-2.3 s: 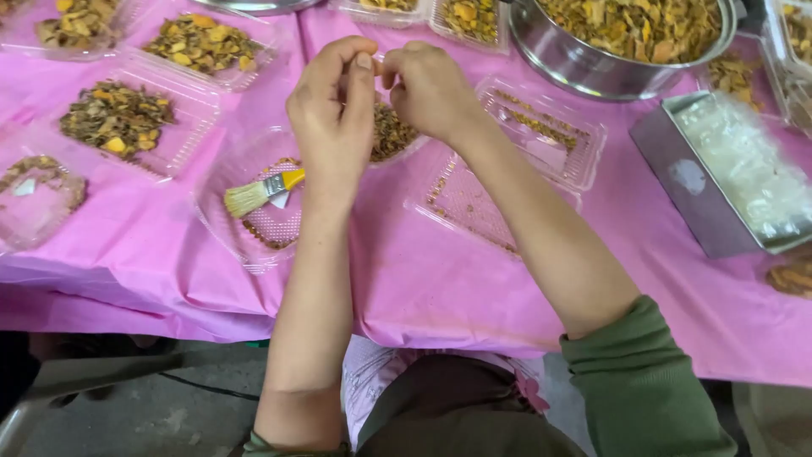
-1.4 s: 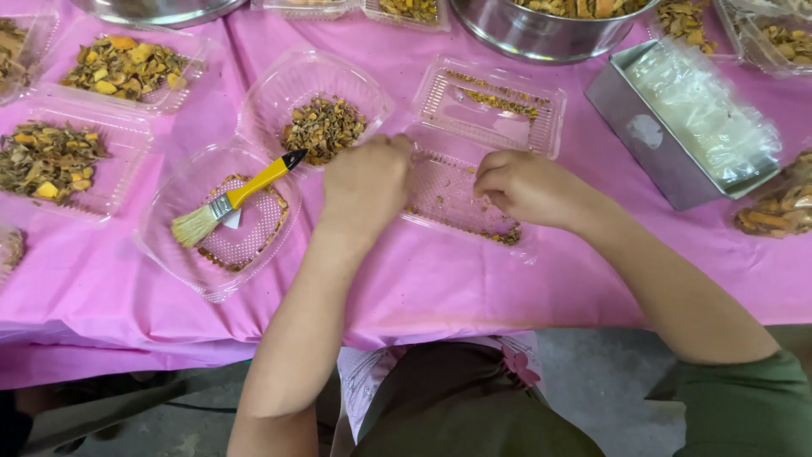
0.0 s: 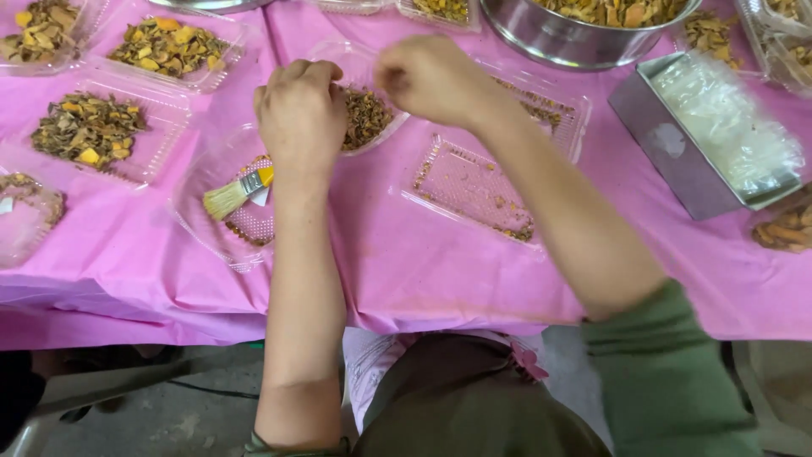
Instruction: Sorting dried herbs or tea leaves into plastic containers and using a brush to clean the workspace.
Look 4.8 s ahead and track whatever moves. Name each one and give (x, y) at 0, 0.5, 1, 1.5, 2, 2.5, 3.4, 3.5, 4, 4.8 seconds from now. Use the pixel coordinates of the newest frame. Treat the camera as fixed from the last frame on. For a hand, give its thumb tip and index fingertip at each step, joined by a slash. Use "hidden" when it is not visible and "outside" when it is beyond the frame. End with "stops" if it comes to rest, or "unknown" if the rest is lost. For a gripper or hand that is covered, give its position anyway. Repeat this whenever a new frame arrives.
clear rectangular clamshell container: (497, 157) (497, 157) (498, 153) (484, 134) (484, 134) (484, 131) (485, 137) (486, 133) (475, 136) (481, 133)
left hand: (326, 93)/(333, 76) (413, 146)/(416, 131) (403, 165)/(396, 166) (395, 161)/(387, 164) (390, 159)/(397, 159) (383, 158)/(391, 156) (387, 144)/(389, 151) (387, 145)/(389, 151) (404, 117)/(381, 125) (401, 154)/(391, 155)
right hand: (397, 83)/(384, 98) (518, 205)/(510, 200) (519, 238)/(514, 221) (506, 208)/(500, 204) (472, 121)/(473, 134) (474, 121)/(479, 137) (494, 212)/(485, 210) (496, 194)/(488, 190) (423, 87)/(420, 93) (488, 148)/(477, 147)

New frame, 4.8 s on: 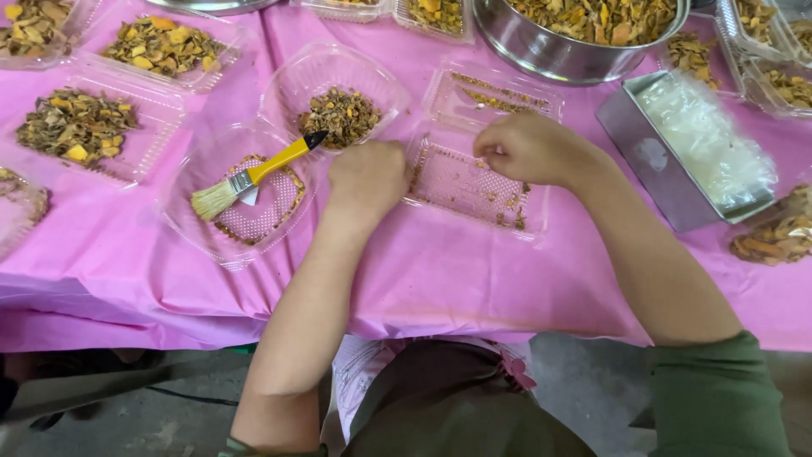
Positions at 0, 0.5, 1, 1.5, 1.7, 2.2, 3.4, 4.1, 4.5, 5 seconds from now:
right hand: (489, 162)/(478, 160) (521, 217)/(513, 203) (529, 179)/(527, 171) (524, 197)/(528, 195) (526, 187)/(529, 189) (482, 163)/(480, 161) (445, 109)/(413, 100) (507, 225)/(486, 223) (506, 213)/(505, 211) (496, 212)/(493, 213)

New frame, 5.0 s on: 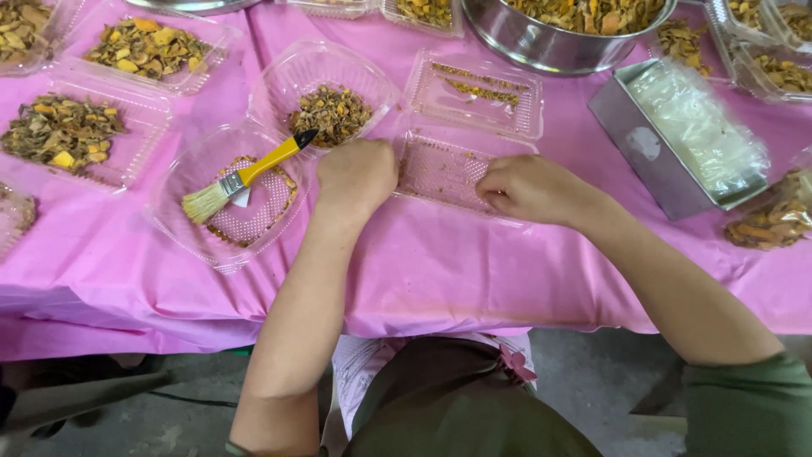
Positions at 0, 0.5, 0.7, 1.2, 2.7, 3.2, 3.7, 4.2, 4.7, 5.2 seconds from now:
clear rectangular clamshell container: (467, 135) (472, 141) (475, 141) (470, 141) (484, 136) (494, 139) (490, 150) (503, 147) (513, 126) (526, 125)
left hand: (382, 158)/(380, 165) (379, 157)/(382, 165) (383, 156)/(382, 162) (395, 169)/(382, 164) (421, 162)/(423, 150) (424, 162)/(431, 143) (426, 148)/(430, 125) (429, 140)/(416, 145) (434, 139)/(430, 111) (435, 144)/(431, 127)
right hand: (489, 202)/(485, 204) (416, 203)/(404, 202) (419, 200)/(410, 199) (386, 118)/(384, 107) (550, 104)/(550, 96) (561, 103)/(554, 104) (570, 158)/(581, 133) (607, 148)/(608, 136) (583, 144)/(580, 132) (623, 122)/(601, 126)

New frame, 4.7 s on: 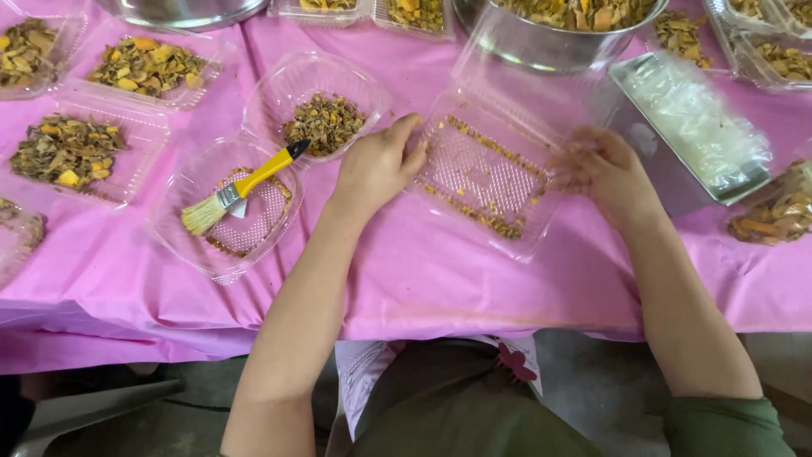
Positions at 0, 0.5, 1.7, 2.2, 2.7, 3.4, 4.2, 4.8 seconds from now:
clear rectangular clamshell container: (505, 131) (518, 129) (486, 130) (483, 139) (483, 139) (483, 139) (483, 139) (489, 136)
left hand: (425, 147)/(420, 120) (427, 152)/(422, 135) (408, 151)/(401, 166) (513, 373)/(525, 374) (462, 333)/(483, 329) (466, 338)/(479, 345) (512, 149)/(485, 178) (419, 124)/(416, 92)
right hand: (575, 147)/(573, 135) (613, 124)/(592, 128) (621, 177)/(615, 174) (471, 298)/(450, 267) (469, 390)/(456, 375) (469, 391)/(454, 323) (576, 168)/(573, 155) (552, 124)/(552, 125)

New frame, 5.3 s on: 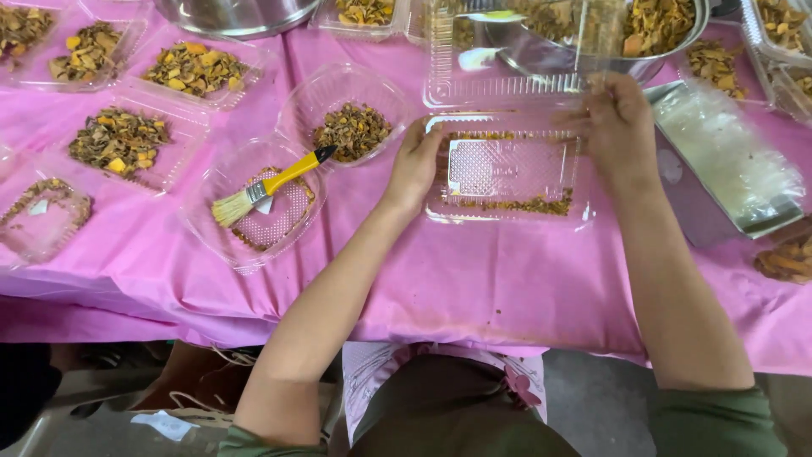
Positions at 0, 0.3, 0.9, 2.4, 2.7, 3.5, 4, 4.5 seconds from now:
clear rectangular clamshell container: (513, 112) (494, 107) (399, 51) (211, 80) (164, 97) (112, 197) (427, 45) (537, 170)
yellow-handled paintbrush: (270, 185) (270, 185) (260, 188) (169, 198) (20, 193) outside outside (393, 92)
left hand: (439, 127)/(445, 120) (424, 119)/(423, 100) (277, 191)/(272, 174) (202, 204)/(188, 218) (86, 165)/(41, 180) outside outside (415, 104)/(403, 105)
right hand: (594, 93)/(584, 94) (569, 79)/(568, 89) outside (203, 5)/(197, 8) (173, 37)/outside (169, 139)/(122, 138) (510, 7)/(493, 2) (618, 138)/(639, 126)

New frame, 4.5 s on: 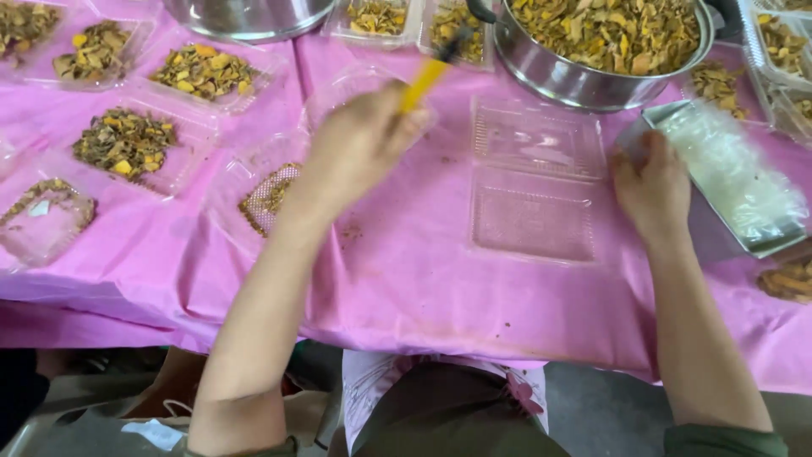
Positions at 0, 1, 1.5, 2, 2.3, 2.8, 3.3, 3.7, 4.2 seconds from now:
clear rounded clamshell container with herbs: (317, 159) (329, 156) (366, 192) (359, 198) (355, 199) (340, 184) stops
yellow-handled paintbrush: (406, 104) (280, 162) (312, 154) (313, 211) (305, 204) (315, 165) (299, 178) stops
small empty clear zip bag: hidden hidden hidden hidden hidden hidden (783, 131) (566, 115) (538, 104)
left hand: (428, 116)/(414, 116) (292, 171)/(279, 156) (324, 160)/(315, 150) (329, 218)/(326, 206) (318, 215)/(315, 198) (358, 147)/(307, 147) (545, 177)/(553, 153) (529, 144)/(532, 136) (512, 133)/(509, 130)
right hand: (621, 152)/(641, 142) (415, 158)/(401, 140) (456, 188)/(450, 190) (470, 148)/(458, 132) (592, 165)/(583, 138) outside outside/(811, 170) (678, 144)/(648, 122) (593, 164)/(579, 161)

